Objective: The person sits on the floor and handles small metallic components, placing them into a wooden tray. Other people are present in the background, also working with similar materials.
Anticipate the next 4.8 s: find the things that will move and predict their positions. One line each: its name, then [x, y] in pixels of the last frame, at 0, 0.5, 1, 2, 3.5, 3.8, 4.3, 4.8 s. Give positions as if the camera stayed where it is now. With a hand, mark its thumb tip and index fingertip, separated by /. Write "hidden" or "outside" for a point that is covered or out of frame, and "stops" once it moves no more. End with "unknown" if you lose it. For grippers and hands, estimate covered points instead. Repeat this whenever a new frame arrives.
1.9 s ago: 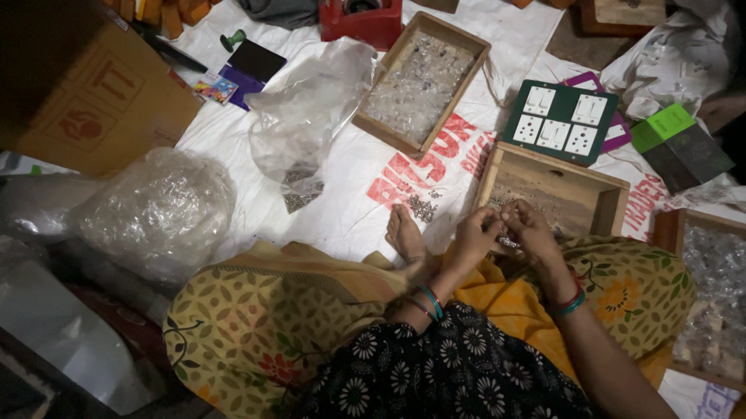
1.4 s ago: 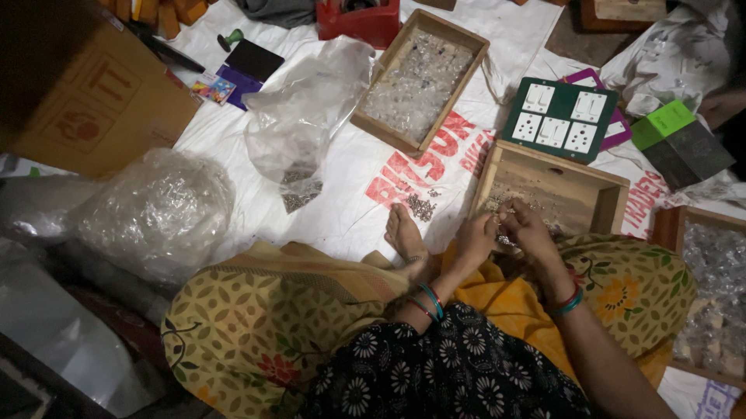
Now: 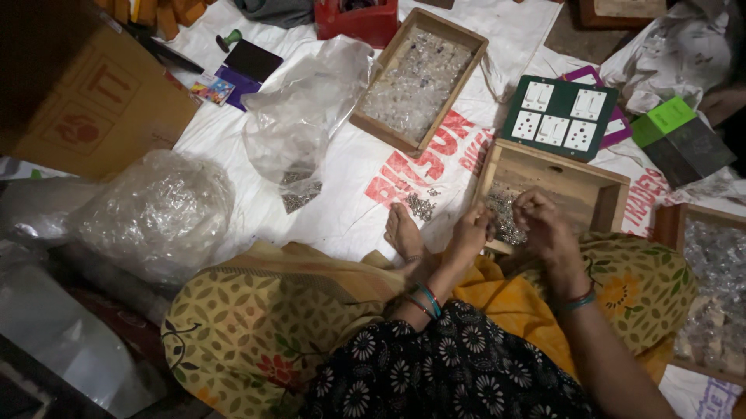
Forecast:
right hand: [524, 206]/[519, 205] [484, 231]/[479, 226] [496, 216]/[491, 220] [502, 229]/[491, 219] [496, 219]/[490, 219] stops

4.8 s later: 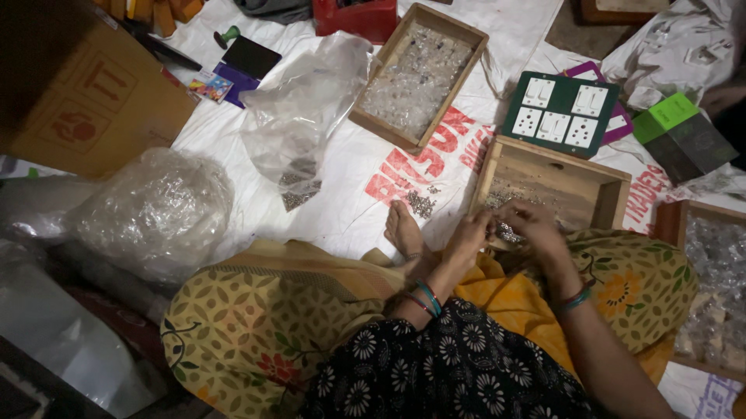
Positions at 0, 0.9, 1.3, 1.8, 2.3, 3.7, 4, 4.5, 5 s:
left hand: [491, 212]/[497, 224] [483, 209]/[482, 218] [487, 213]/[489, 214] [498, 214]/[506, 214] [499, 213]/[500, 219] [495, 210]/[500, 220] [485, 209]/[492, 219] stops
right hand: [500, 214]/[497, 214] [485, 236]/[479, 228] [491, 228]/[485, 226] [502, 211]/[495, 213] [500, 215]/[495, 211] [505, 207]/[502, 208] [501, 211]/[498, 212] [487, 231]/[481, 229] [486, 234]/[482, 229]

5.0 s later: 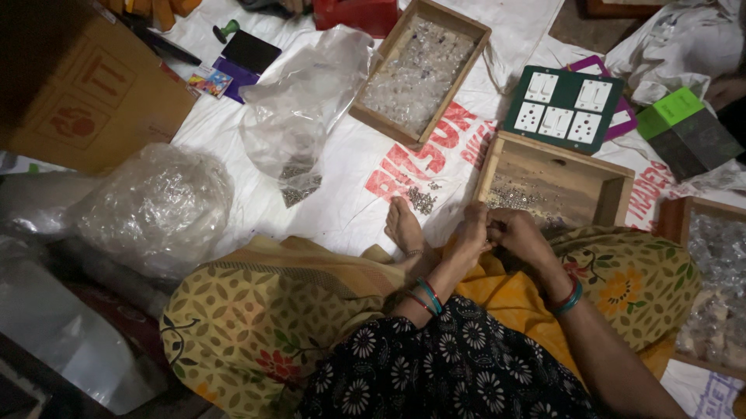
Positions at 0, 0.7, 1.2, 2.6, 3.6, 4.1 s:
small metal components: [487, 214] [495, 213] [503, 211] [493, 212] stops
left hand: [480, 201]/[488, 216] [493, 207]/[498, 212] stops
right hand: [487, 230]/[483, 225] [497, 214]/[494, 212] [502, 204]/[500, 204] [499, 223]/[491, 214] [502, 215]/[495, 208] [500, 213]/[492, 209]

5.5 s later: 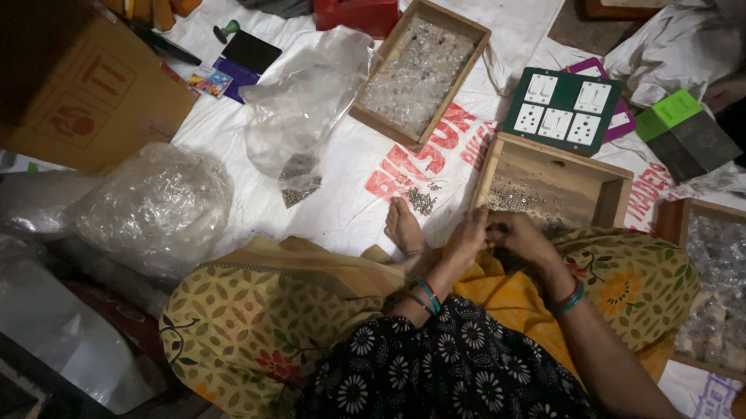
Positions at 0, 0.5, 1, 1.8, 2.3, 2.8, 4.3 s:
small metal components: [487, 216] [493, 211] [501, 210] [491, 213] stops
left hand: [483, 207]/[489, 216] [495, 207]/[501, 215] [499, 206]/[501, 213] [494, 213]/[493, 218] [495, 213]/[495, 218] [485, 207]/[495, 210] [493, 211]/[493, 219]
right hand: [483, 234]/[478, 225] [497, 209]/[493, 210] [501, 214]/[498, 209] [502, 214]/[496, 207] [496, 215]/[492, 213] [500, 213]/[496, 215] [505, 217]/[493, 210]

